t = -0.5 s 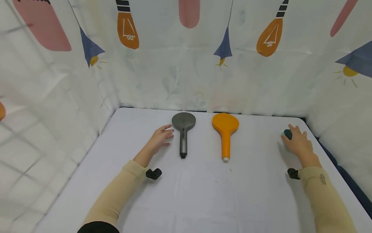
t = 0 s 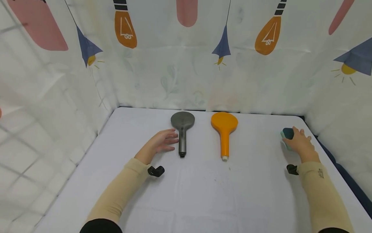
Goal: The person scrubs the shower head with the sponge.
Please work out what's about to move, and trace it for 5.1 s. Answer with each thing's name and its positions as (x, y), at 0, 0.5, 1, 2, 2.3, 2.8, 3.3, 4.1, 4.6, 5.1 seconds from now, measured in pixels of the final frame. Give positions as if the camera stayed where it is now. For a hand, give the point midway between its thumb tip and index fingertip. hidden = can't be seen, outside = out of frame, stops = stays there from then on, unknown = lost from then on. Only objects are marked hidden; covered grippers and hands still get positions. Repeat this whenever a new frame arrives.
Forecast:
gray shower head: (183, 127) (183, 127) (181, 127) (181, 126) (181, 123) (181, 124) (188, 127) (191, 129) (193, 131) (196, 132)
green sponge: (288, 135) (288, 134) (287, 133) (277, 128) (272, 126) (248, 124) (221, 119) (211, 118) (204, 120) (206, 118)
left hand: (168, 132) (171, 134) (170, 133) (175, 137) (173, 137) (172, 140) (178, 143) (181, 145) (183, 147) (186, 148)
right hand: (286, 133) (285, 135) (287, 134) (275, 129) (268, 127) (245, 126) (214, 122) (205, 121) (199, 126) (200, 123)

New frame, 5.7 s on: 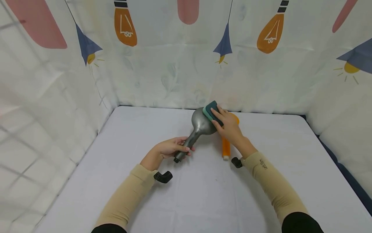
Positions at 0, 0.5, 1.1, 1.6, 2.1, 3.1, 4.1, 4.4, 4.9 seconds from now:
green sponge: (213, 113) (211, 114) (197, 122) (207, 114) (203, 115) (213, 111) (206, 122) (219, 114) (213, 120)
right hand: (206, 116) (205, 117) (191, 127) (200, 116) (196, 119) (206, 113) (202, 129) (212, 121) (208, 126)

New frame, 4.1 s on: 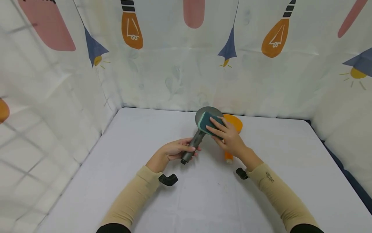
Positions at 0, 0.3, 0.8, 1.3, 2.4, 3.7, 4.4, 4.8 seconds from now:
gray shower head: (201, 133) (202, 130) (201, 131) (202, 138) (208, 136) (205, 140) (205, 132) (200, 133)
green sponge: (210, 124) (223, 117) (217, 123) (206, 126) (216, 114) (204, 124) (224, 113) (210, 124)
right hand: (205, 131) (216, 123) (211, 128) (200, 134) (207, 120) (198, 131) (218, 116) (204, 132)

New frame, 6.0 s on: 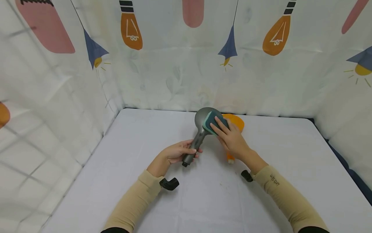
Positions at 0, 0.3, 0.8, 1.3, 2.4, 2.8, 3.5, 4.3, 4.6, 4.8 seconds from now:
gray shower head: (202, 131) (202, 132) (203, 133) (204, 135) (205, 139) (205, 135) (202, 137) (203, 136) (208, 133) (207, 135)
green sponge: (214, 123) (225, 117) (223, 116) (218, 118) (203, 124) (204, 120) (203, 124) (203, 124) (211, 113) (207, 120)
right hand: (210, 129) (220, 121) (217, 121) (212, 123) (198, 133) (197, 131) (199, 132) (198, 134) (203, 125) (202, 130)

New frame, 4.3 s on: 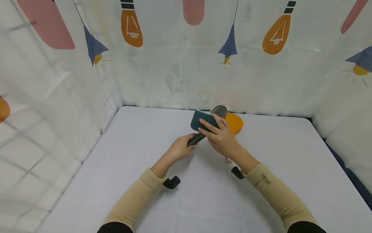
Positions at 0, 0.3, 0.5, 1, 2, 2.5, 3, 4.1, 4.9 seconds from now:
gray shower head: (202, 134) (208, 131) (207, 133) (209, 133) (209, 129) (209, 128) (203, 121) (200, 120) (199, 120)
green sponge: (203, 122) (211, 111) (207, 119) (224, 108) (235, 110) (233, 109) (227, 112) (220, 114) (219, 117)
left hand: (191, 142) (192, 142) (192, 143) (192, 145) (194, 144) (195, 144) (194, 138) (192, 135) (192, 135)
right hand: (197, 132) (203, 123) (201, 128) (219, 110) (234, 106) (234, 105) (224, 109) (214, 123) (214, 126)

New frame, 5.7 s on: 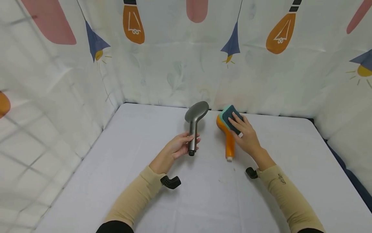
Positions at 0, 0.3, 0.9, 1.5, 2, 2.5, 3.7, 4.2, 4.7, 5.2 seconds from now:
gray shower head: (194, 120) (191, 118) (189, 118) (190, 118) (194, 121) (200, 126) (203, 130) stops
green sponge: (231, 119) (231, 121) (232, 121) (231, 121) (228, 117) (217, 112) (221, 107) (219, 105) (217, 108) (217, 113)
left hand: (189, 135) (186, 132) (186, 132) (185, 128) (187, 131) (192, 134) (196, 140) stops
right hand: (225, 126) (225, 127) (226, 127) (225, 126) (221, 123) (209, 117) (212, 112) (209, 111) (209, 115) (210, 121)

